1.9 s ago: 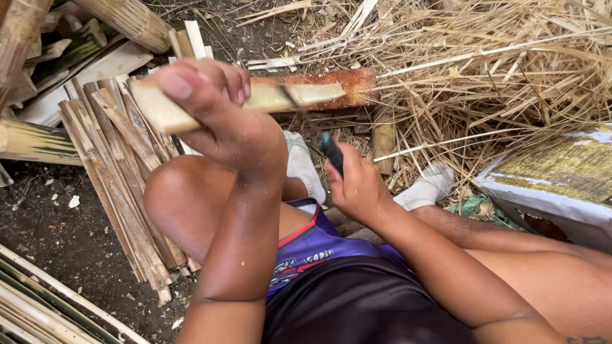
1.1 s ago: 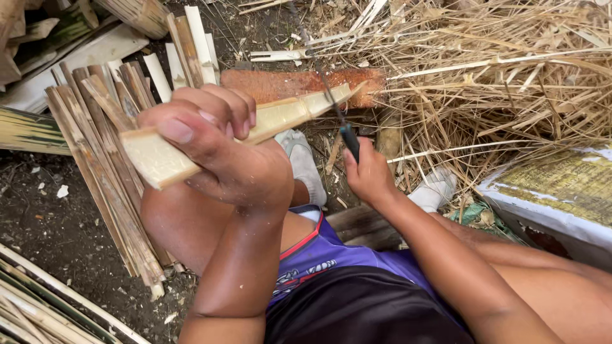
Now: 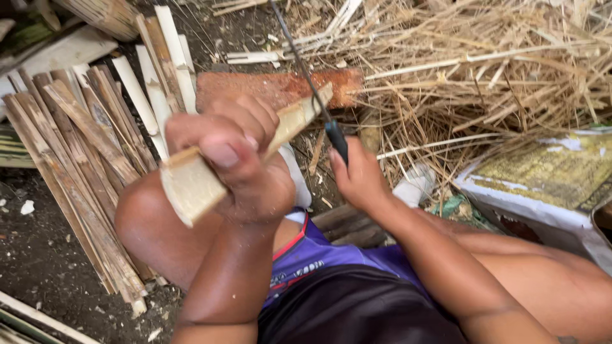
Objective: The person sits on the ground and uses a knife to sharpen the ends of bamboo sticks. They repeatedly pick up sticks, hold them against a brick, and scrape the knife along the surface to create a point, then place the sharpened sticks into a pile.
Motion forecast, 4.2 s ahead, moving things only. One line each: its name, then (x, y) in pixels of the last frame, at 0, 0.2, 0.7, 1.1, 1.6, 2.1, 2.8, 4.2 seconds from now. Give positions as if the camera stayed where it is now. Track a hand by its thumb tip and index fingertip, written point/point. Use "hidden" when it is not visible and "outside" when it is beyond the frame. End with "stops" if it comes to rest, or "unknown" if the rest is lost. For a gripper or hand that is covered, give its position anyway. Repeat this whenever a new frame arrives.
knife with dark blue handle: (308, 81) (312, 109) (317, 71) (324, 78) (342, 108) (288, 90) (268, 111) (326, 103)
pale split bamboo slat: (273, 136) (270, 136) (247, 132) (214, 126) (186, 116) (202, 141) (178, 135) (203, 128)
left hand: (233, 148)/(233, 137) (249, 163)/(245, 147) (216, 173)/(228, 149) (145, 154)/(176, 129) (44, 126)/(113, 69) (98, 170)/(162, 118) (132, 187)/(197, 132) (203, 172)/(231, 99)
right hand: (331, 161)/(339, 143) (332, 166)/(341, 153) (330, 143)/(338, 137) (333, 135)/(339, 133) (356, 157)/(364, 145) (327, 173)/(330, 153) (341, 200)/(344, 177) (353, 177)/(358, 159)

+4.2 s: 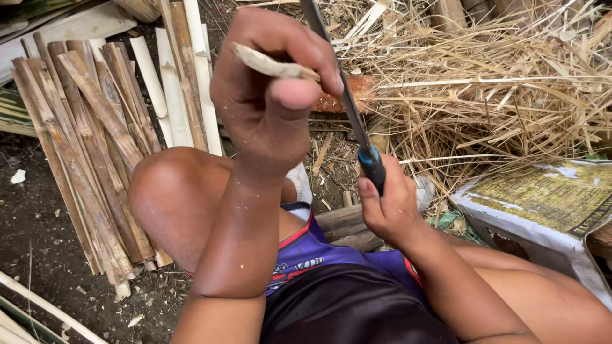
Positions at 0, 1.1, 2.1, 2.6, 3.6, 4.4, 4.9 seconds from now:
knife with dark blue handle: (346, 100) (336, 73) (339, 142) (289, 100) (298, 87) (411, 112) (380, 105)
pale split bamboo slat: (287, 73) (260, 71) hidden hidden hidden hidden hidden
wide bamboo slat with knotted end: (102, 110) (102, 110) (102, 110) (116, 151) (181, 100) (382, 59) (471, 143)
left hand: (294, 102)/(305, 56) (230, 79)/(241, 51) (158, 33)/(127, 24) (138, 162)/(104, 158) (192, 141)/(163, 101) (429, 30)/outside (470, 157)/(423, 119)
right hand: (364, 172)/(369, 156) (339, 139)/(348, 134) (337, 151)/(343, 158) (330, 161)/(331, 153) (342, 156)/(347, 156) (409, 183)/(417, 169) (385, 201)/(398, 180)

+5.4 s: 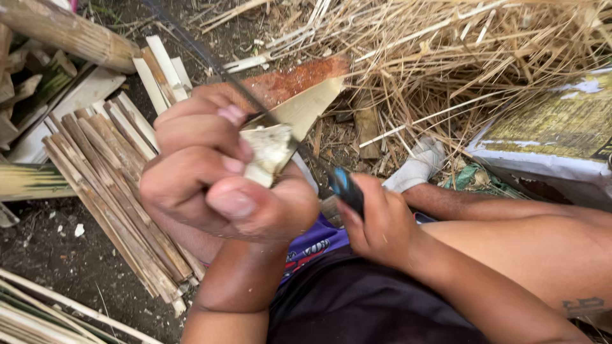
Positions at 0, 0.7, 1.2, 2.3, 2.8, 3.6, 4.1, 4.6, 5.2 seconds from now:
knife with dark blue handle: (253, 103) (308, 99) (270, 114) (286, 85) (294, 118) (322, 98) (321, 93) (269, 83) (335, 97)
wide bamboo slat with knotted end: (292, 119) (262, 100) (247, 101) (277, 125) (267, 118) (239, 115) (196, 99) (190, 105) (189, 115)
left hand: (230, 180)/(224, 161) (172, 107)/(169, 108) (116, 101)/(140, 112) (214, 202)/(201, 170) (193, 156)/(180, 151) (107, 132)/(125, 143) (10, 145)/(82, 92) (22, 153)/(102, 108) (10, 148)/(84, 104)
right hand: (338, 196)/(349, 173) (327, 146)/(335, 137) (328, 150)/(332, 133) (321, 165)/(330, 147) (323, 155)/(332, 139) (336, 130)/(344, 124) (334, 135)/(339, 126) (309, 147)/(315, 130) (346, 137)/(357, 135)

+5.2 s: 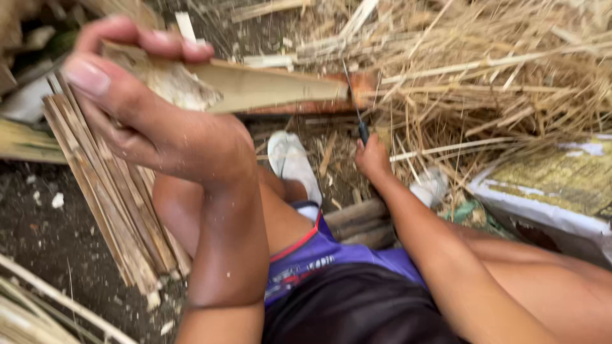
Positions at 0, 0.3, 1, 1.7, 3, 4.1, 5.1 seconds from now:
knife with dark blue handle: (355, 103) (311, 118) (364, 98) (358, 97) (380, 90) (360, 115) (285, 113)
wide bamboo slat with knotted end: (244, 88) (248, 99) (235, 74) (249, 53) (291, 151) (297, 56) (277, 77)
left hand: (74, 83)/(148, 54) (130, 95)/(204, 86) (110, 100)/(158, 19) (234, 66)/(165, 8) (275, 69)/(299, 56) (269, 24)/outside (197, 96)/(202, 102)
right hand: (358, 144)/(369, 144) (355, 193)/(359, 172) (373, 143)/(383, 143) (364, 137)/(375, 137) (381, 137)/(389, 140) (367, 168)/(374, 149) (339, 166)/(345, 150)

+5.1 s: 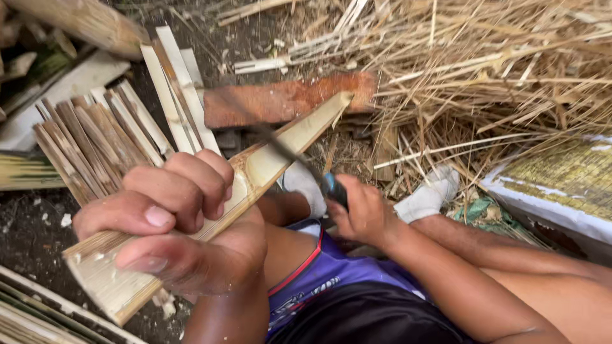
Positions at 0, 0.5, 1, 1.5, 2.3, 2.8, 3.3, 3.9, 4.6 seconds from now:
knife with dark blue handle: (277, 145) (337, 118) (339, 114) (322, 129) (287, 137) (349, 108) (335, 95) (298, 150) (334, 111)
wide bamboo slat with knotted end: (244, 182) (240, 182) (214, 183) (202, 181) (188, 165) (173, 163) (167, 195) (174, 218) (138, 192)
left hand: (140, 258)/(164, 216) (139, 276)/(159, 236) (80, 260)/(126, 225) (69, 239)/(116, 213) (107, 203)/(177, 138) (94, 185)/(164, 137) (183, 197)/(218, 170) (205, 223)/(177, 181) (132, 169)/(135, 156)
right hand: (338, 198)/(343, 179) (343, 149)/(354, 144) (344, 144)/(352, 137) (341, 155)/(347, 146) (323, 191)/(328, 168) (352, 148)/(361, 149) (349, 158)/(356, 159) (342, 218)/(348, 200) (353, 166)/(361, 161)

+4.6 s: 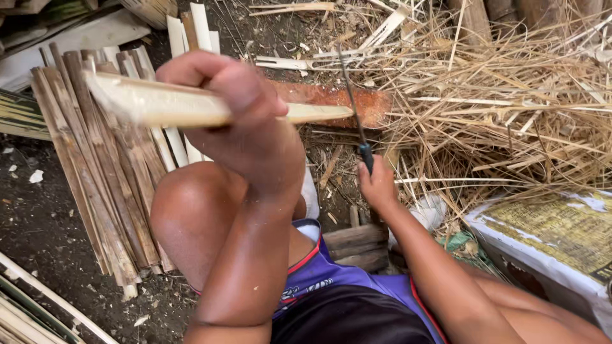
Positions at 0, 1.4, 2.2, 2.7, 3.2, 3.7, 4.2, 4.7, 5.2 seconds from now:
knife with dark blue handle: (354, 107) (367, 121) (314, 103) (313, 104) (313, 107) (316, 108) (324, 108) (443, 141) (464, 134)
wide bamboo slat with knotted end: (234, 109) (337, 30) hidden hidden hidden hidden hidden hidden hidden
brown-backed bamboo slat: hidden hidden (157, 132) (162, 152) (165, 136) (154, 129) (159, 137) (341, 34) (430, 74)
left hand: (258, 78)/(228, 76) (360, 53)/(330, 31) (176, 175)/(151, 161) (188, 153)/(190, 154) (187, 149)/(189, 150) (181, 151)/(184, 154) (145, 113)/(136, 103) (316, 5)/(314, 4) (455, 56)/(457, 44)
right hand: (360, 164)/(368, 161) (370, 160)/(377, 162) (349, 176)/(356, 171) (353, 183)/(360, 178) (355, 192)/(362, 187) (355, 191)/(363, 186) (358, 181)/(366, 177) (426, 176)/(426, 184) (447, 210)/(457, 197)

